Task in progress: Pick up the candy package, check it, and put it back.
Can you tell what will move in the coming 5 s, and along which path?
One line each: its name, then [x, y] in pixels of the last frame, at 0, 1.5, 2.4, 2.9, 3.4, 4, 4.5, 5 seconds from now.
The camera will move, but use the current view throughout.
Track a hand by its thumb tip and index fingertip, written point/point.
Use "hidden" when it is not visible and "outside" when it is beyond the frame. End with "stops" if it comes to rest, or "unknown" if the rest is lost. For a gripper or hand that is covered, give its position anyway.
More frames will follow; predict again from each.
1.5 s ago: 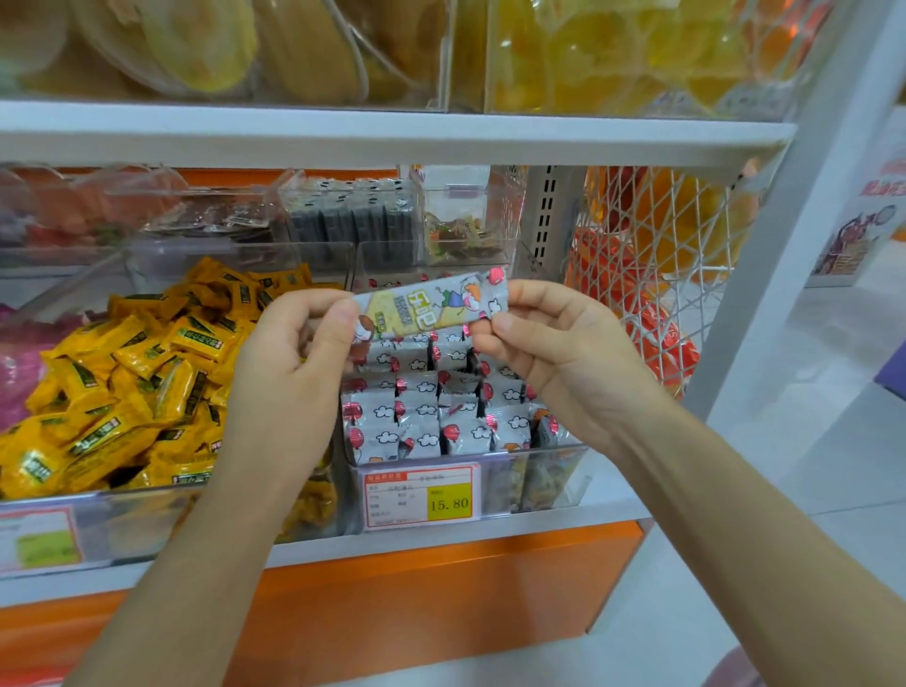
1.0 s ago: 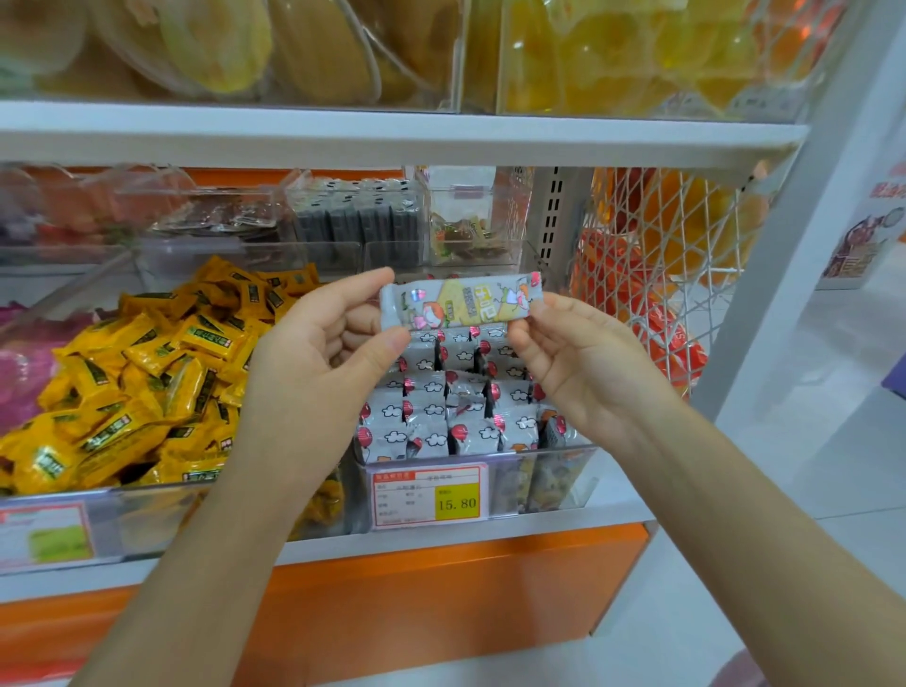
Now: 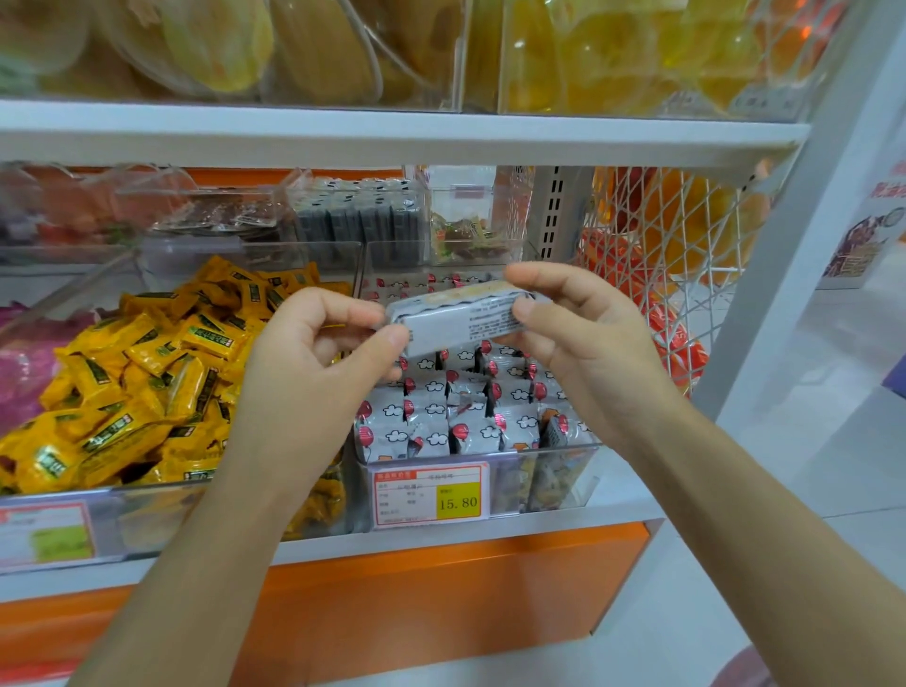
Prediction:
grey cartoon candy package: [456, 317] [497, 268] [412, 295] hidden hidden hidden hidden hidden
grey cartoon candy package: hidden hidden hidden hidden [424, 290] [460, 297] [451, 315] [436, 314]
left hand: [401, 328]/[383, 315] [421, 344]/[389, 288] [398, 363]/[394, 290] [400, 367]/[394, 289] [401, 366]/[391, 288] [398, 317]/[391, 287] [372, 314]/[375, 309] [349, 323]/[364, 306]
right hand: [510, 306]/[509, 276] [515, 250]/[520, 246] [421, 278]/[410, 284] [415, 266]/[415, 272] [420, 277]/[419, 281] [532, 265]/[530, 275] [529, 301]/[510, 300] [517, 307]/[514, 323]

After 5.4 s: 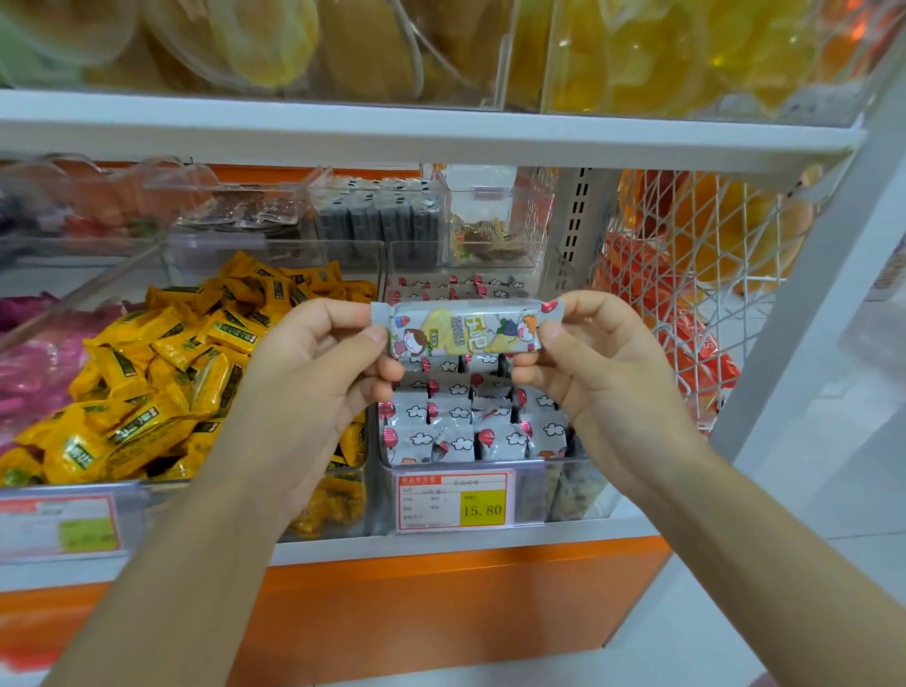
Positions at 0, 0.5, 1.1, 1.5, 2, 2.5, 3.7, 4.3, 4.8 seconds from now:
grey cartoon candy package: [467, 327] [465, 340] [477, 366] [458, 351] [500, 307] [450, 279] hidden hidden hidden
grey cartoon candy package: hidden hidden hidden hidden hidden hidden [462, 242] [480, 319] [491, 316]
left hand: [380, 330]/[387, 319] [406, 338]/[403, 286] [442, 338]/[444, 349] [396, 319]/[403, 353] [452, 323]/[423, 272] [437, 351]/[411, 285] [437, 339]/[408, 277] [391, 301]/[415, 315] [421, 328]/[442, 357]
right hand: [541, 326]/[543, 316] [528, 334]/[527, 310] [523, 322]/[520, 333] [502, 347]/[493, 297] [527, 301]/[525, 288] [436, 270]/[448, 255] [494, 206]/[497, 214] [552, 328]/[549, 316] [576, 313]/[567, 311]

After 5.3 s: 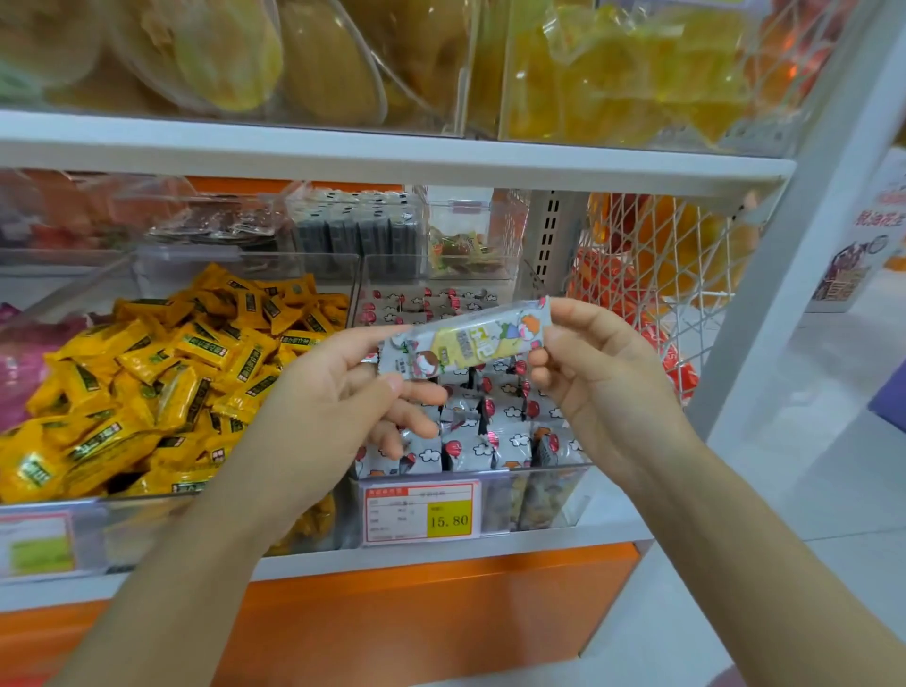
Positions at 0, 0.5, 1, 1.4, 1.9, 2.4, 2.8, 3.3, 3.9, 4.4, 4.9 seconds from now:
grey cartoon candy package: [464, 343] [456, 354] [464, 377] [455, 384] [454, 388] [464, 396] [446, 332] [463, 265] [411, 300] hidden hidden
grey cartoon candy package: hidden hidden hidden hidden hidden hidden hidden hidden hidden [417, 277] [445, 309]
left hand: [396, 376]/[417, 321] [390, 348]/[399, 310] [440, 380]/[443, 346] [414, 349]/[406, 387] [404, 344]/[400, 379] [418, 344]/[414, 380] [407, 334]/[420, 291] [423, 348]/[389, 293] [413, 359]/[398, 313] [410, 358]/[399, 315] [378, 316]/[379, 313]
right hand: [541, 333]/[539, 309] [509, 346]/[501, 316] [507, 338]/[515, 362] [493, 341]/[498, 360] [491, 344]/[494, 368] [503, 354]/[509, 379] [523, 315]/[499, 323] [471, 261]/[482, 237] [418, 278]/[403, 283] [410, 247]/[416, 256] [508, 286]/[510, 298]

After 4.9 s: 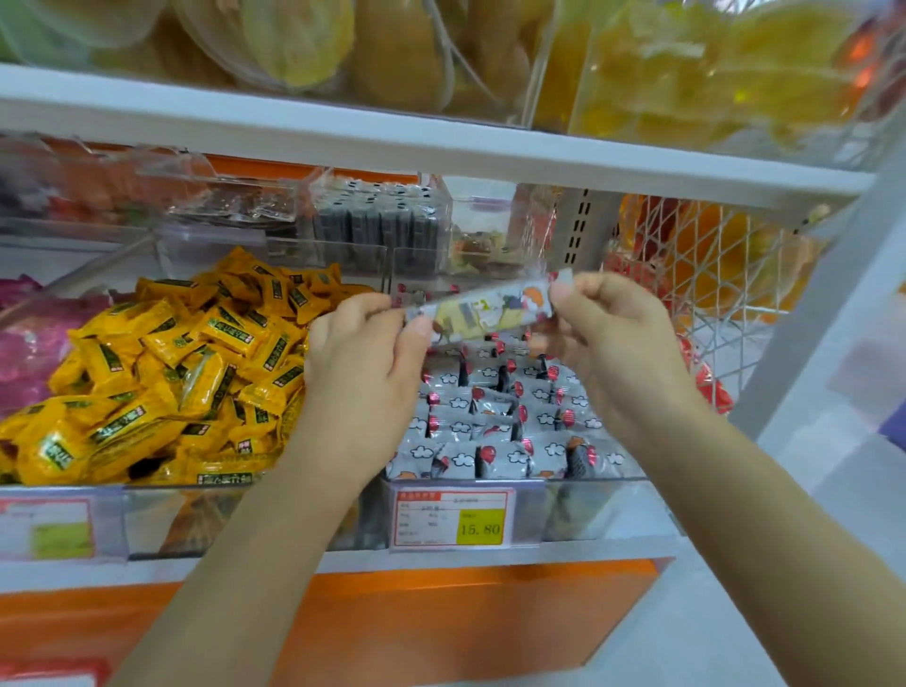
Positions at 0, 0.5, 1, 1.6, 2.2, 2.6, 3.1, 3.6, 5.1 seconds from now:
grey cartoon candy package: [486, 309] [480, 315] [488, 322] [500, 329] [490, 353] [503, 376] [488, 374] [579, 283] hidden
left hand: [418, 312]/[413, 308] [366, 300]/[397, 336] [379, 308]/[416, 339] [424, 349]/[452, 330] [432, 333]/[444, 301] [477, 369]/[481, 359] [428, 340]/[422, 384] [479, 280]/[470, 310] [490, 331]/[447, 297]
right hand: [553, 288]/[556, 301] [557, 345]/[539, 312] [584, 305]/[543, 314] [577, 326]/[568, 313] [538, 350]/[531, 320] [549, 332]/[548, 355] [540, 330]/[520, 329] [584, 278]/[603, 264] [450, 269]/[437, 268]

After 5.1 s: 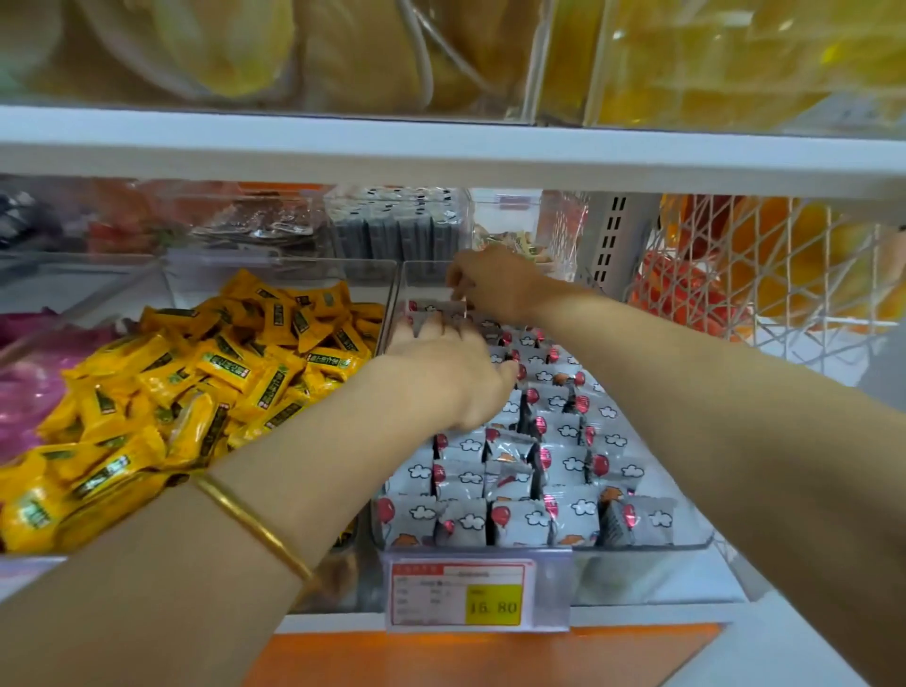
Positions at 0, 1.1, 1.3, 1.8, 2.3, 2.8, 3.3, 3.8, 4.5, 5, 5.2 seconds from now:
grey cartoon candy package: [520, 523] [548, 468] [573, 389] [512, 371] [540, 394] [529, 414] [532, 451] [553, 409] [549, 488] [524, 528] [524, 528]
left hand: [510, 355]/[463, 315] [478, 411]/[484, 379] [486, 417]/[493, 380] [388, 358]/[437, 386] [442, 405]/[498, 366] [461, 401]/[476, 341] [477, 405]/[469, 452] [459, 378]/[490, 423] [481, 436]/[496, 429] [473, 431]/[489, 417] [469, 429]/[486, 417]
right hand: [467, 283]/[453, 281] [573, 383]/[585, 404] [654, 331]/[658, 354] [610, 383]/[582, 349] [647, 341]/[608, 370] [590, 385]/[589, 375] [579, 390]/[595, 416] [591, 389]/[581, 349] [535, 479]/[537, 420] [547, 469]/[506, 482] [517, 429]/[500, 426]

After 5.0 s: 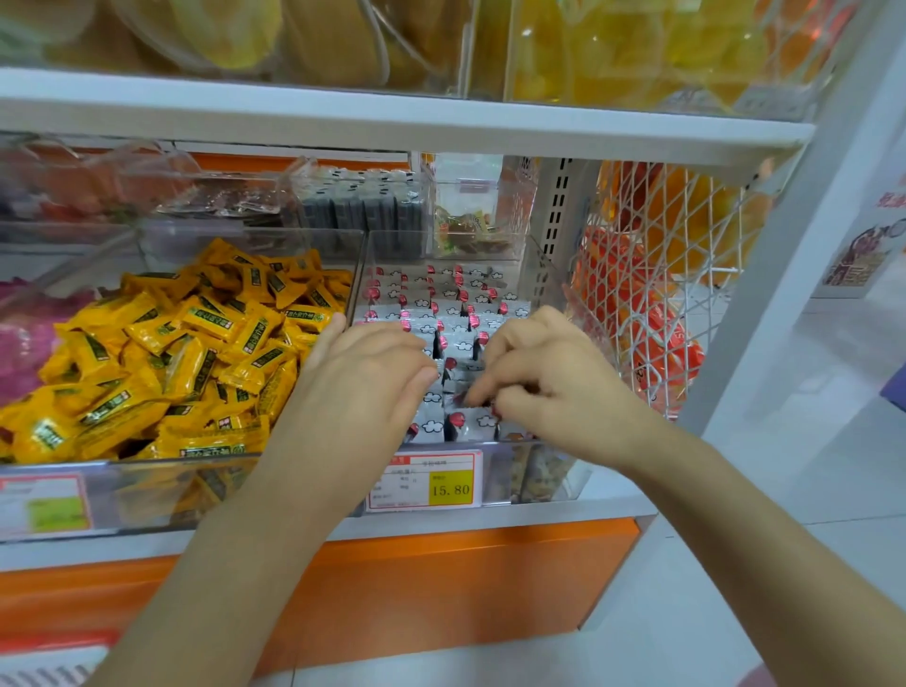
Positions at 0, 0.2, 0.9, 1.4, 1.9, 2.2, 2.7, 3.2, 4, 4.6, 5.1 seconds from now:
grey cartoon candy package: [462, 374] [462, 374] [498, 317] [449, 311] [449, 298] [456, 299] [461, 321] [458, 338] [501, 301] [542, 311] [475, 379]
left hand: [429, 349]/[444, 346] [426, 348]/[441, 346] [443, 333]/[439, 319] [373, 272]/[390, 324] [369, 302]/[382, 254] [379, 320]/[395, 263] [414, 303]/[424, 275] [433, 325]/[441, 317] [415, 292]/[409, 281] [460, 376]/[463, 356] [413, 355]/[438, 315]
right hand: [490, 382]/[459, 397] [467, 356]/[453, 354] [559, 264]/[550, 281] [514, 288]/[520, 313] [514, 313]/[508, 295] [526, 297]/[517, 288] [509, 310]/[502, 282] [491, 314]/[504, 302] [532, 295]/[522, 269] [556, 282]/[559, 272] [453, 381]/[461, 376]

